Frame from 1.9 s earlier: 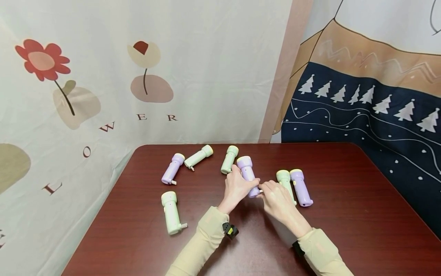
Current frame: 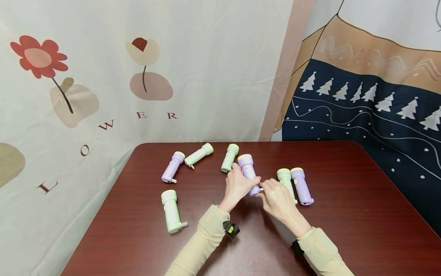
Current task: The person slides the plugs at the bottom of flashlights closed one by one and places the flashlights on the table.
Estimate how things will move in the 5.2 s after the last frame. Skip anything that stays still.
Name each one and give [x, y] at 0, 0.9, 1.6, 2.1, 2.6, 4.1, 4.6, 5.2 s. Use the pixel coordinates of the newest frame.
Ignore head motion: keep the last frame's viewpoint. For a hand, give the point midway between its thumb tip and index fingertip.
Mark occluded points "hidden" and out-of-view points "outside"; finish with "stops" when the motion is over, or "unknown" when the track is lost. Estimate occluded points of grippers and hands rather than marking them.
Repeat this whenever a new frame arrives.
purple flashlight: [249, 175] [250, 174] [250, 173] [250, 174] [251, 174] [270, 186] stops
right hand: [254, 191] [254, 191] [254, 191] [253, 192] [252, 192] [276, 194] stops

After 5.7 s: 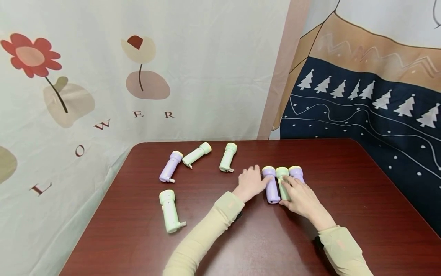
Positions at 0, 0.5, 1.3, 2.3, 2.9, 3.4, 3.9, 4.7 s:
light green flashlight: [227, 156] [227, 156] [228, 156] [228, 157] [230, 160] [230, 162] [235, 165] [249, 167]
left hand: [258, 173] [233, 154] [223, 156] [223, 159] [226, 160] [226, 160] [230, 164] [244, 166]

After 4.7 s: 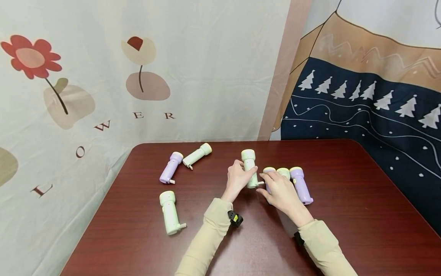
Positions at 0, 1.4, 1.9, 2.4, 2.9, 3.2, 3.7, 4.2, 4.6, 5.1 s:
light green flashlight: [250, 169] [252, 170] [253, 170] [253, 171] [254, 171] [254, 172] [254, 175] [256, 180] [257, 183] [257, 185]
left hand: [244, 167] [246, 170] [247, 170] [247, 171] [247, 172] [247, 172] [248, 174] [251, 178] stops
right hand: [254, 183] [254, 184] [254, 185] [253, 185] [252, 187] [252, 188] [252, 188] [261, 192] stops

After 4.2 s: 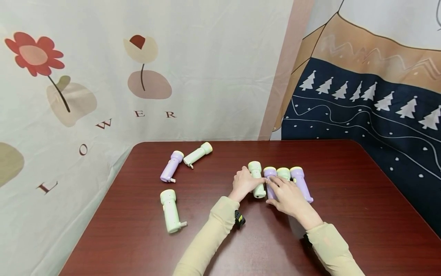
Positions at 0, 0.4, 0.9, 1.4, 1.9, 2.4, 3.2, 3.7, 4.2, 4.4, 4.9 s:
light green flashlight: [170, 211] [170, 211] [170, 211] [170, 211] [170, 211] [170, 211] [171, 211] [173, 210] [179, 206] [188, 200] [207, 189]
left hand: [252, 177] [252, 178] [252, 178] [251, 179] [236, 182] [182, 189] [162, 200] [165, 206] [171, 200] [179, 195] [199, 183]

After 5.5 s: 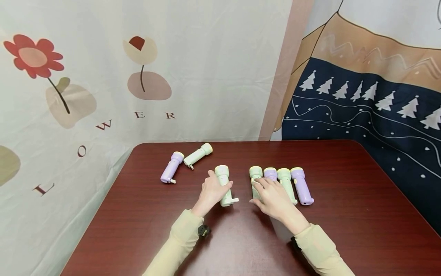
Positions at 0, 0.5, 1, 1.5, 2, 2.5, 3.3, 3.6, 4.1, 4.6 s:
light green flashlight: [224, 186] [232, 183] [235, 183] [237, 181] [238, 181] [239, 180] [240, 180] [239, 181] [239, 184] [240, 187]
left hand: [216, 177] [223, 175] [228, 177] [229, 177] [230, 176] [231, 175] [233, 176] stops
right hand: [246, 192] [237, 197] [237, 199] [241, 198] [241, 198] [241, 198] [240, 198] [239, 199] [238, 199] [248, 196]

